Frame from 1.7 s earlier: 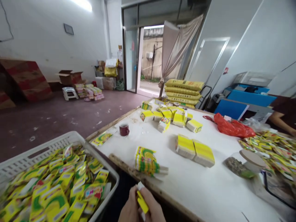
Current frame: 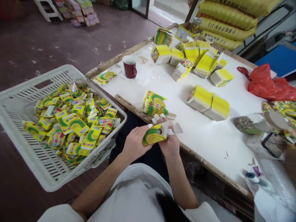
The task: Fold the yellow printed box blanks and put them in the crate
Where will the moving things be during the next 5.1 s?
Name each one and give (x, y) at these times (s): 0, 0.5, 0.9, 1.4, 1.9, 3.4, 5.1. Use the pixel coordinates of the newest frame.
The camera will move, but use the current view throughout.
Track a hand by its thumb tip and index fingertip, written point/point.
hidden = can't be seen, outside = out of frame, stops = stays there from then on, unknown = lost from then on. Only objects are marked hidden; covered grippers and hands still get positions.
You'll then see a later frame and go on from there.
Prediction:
yellow printed box blank: (155, 134) (152, 135) (148, 136) (147, 135) (147, 135) (151, 135) (154, 138)
left hand: (152, 140)/(151, 128) (151, 139)/(151, 129) (150, 143)/(148, 129) (147, 142)/(148, 129) (148, 142)/(148, 129) (151, 142)/(149, 128) (151, 137)/(144, 132)
right hand: (167, 124)/(161, 116) (157, 131)/(156, 118) (155, 140)/(151, 126) (154, 141)/(146, 135) (152, 141)/(146, 136) (156, 140)/(156, 121) unknown

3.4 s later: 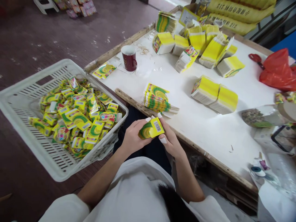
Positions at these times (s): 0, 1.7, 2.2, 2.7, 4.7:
yellow printed box blank: (151, 129) (155, 131) (153, 126) (150, 127) (135, 124)
left hand: (151, 135)/(149, 122) (151, 131)/(144, 126) (147, 125)/(141, 120) (147, 127)/(141, 122) unknown

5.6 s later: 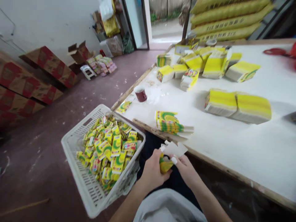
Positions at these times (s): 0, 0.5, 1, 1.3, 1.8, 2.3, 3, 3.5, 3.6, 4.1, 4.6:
yellow printed box blank: (168, 159) (165, 155) (167, 159) (168, 163) (165, 166) (172, 179) (172, 168) (167, 168) (169, 169) (176, 179) (175, 175)
left hand: (169, 172)/(164, 153) (155, 159)/(161, 150) (157, 162)/(163, 153) (157, 165)/(165, 156) (161, 169)/(160, 157) (166, 183)/(169, 169) (165, 171)/(167, 162) (169, 174)/(160, 158) (171, 176)/(162, 159) (173, 186)/(174, 168) (168, 179)/(169, 163)
right hand: (171, 155)/(163, 147) (167, 154)/(167, 155) (168, 159)/(166, 157) (169, 160)/(166, 159) (178, 173)/(169, 167) (173, 178)/(163, 169) (176, 174)/(177, 172) (182, 178)/(167, 164) (183, 179)/(166, 163) (176, 175)/(164, 161) (171, 172)/(163, 160)

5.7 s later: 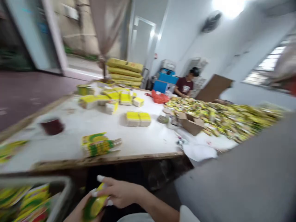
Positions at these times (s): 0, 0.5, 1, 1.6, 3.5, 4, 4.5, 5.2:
yellow printed box blank: (95, 204) (104, 189) (99, 199) (101, 204) (105, 201) (111, 191) (111, 194) (103, 195)
right hand: (102, 205)/(94, 197) (104, 195)/(99, 194) (106, 199)/(97, 187) (109, 202)/(103, 182) (110, 201)/(101, 190) (112, 179)/(105, 180) (113, 181)/(101, 182) (111, 193)/(103, 188)

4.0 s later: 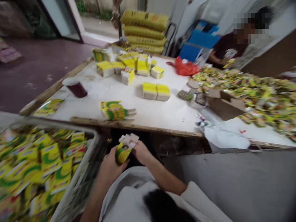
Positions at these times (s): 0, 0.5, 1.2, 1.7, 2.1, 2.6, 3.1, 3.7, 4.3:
yellow printed box blank: (125, 150) (124, 152) (118, 151) (117, 152) (119, 152) (111, 157) (115, 157) (115, 152) (119, 147)
left hand: (126, 158)/(120, 148) (130, 160)/(119, 144) (123, 156)/(115, 147) (122, 157)/(114, 147) (124, 158)/(117, 146) (117, 162)/(109, 151) (121, 164)/(115, 151) (108, 153)/(101, 149) (115, 150)/(108, 149)
right hand: (125, 142)/(120, 141) (126, 144)/(117, 142) (124, 152)/(118, 147) (124, 154)/(118, 153) (125, 155)/(120, 148) (118, 159)/(109, 151) (121, 156)/(113, 147) (122, 158)/(120, 149) (126, 146)/(126, 129)

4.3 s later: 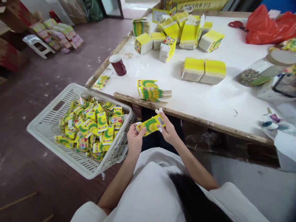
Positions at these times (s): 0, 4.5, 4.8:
yellow printed box blank: (149, 87) (146, 100) (154, 96)
right hand: (158, 125)/(159, 109) (156, 109)/(159, 105) (162, 108)/(167, 104)

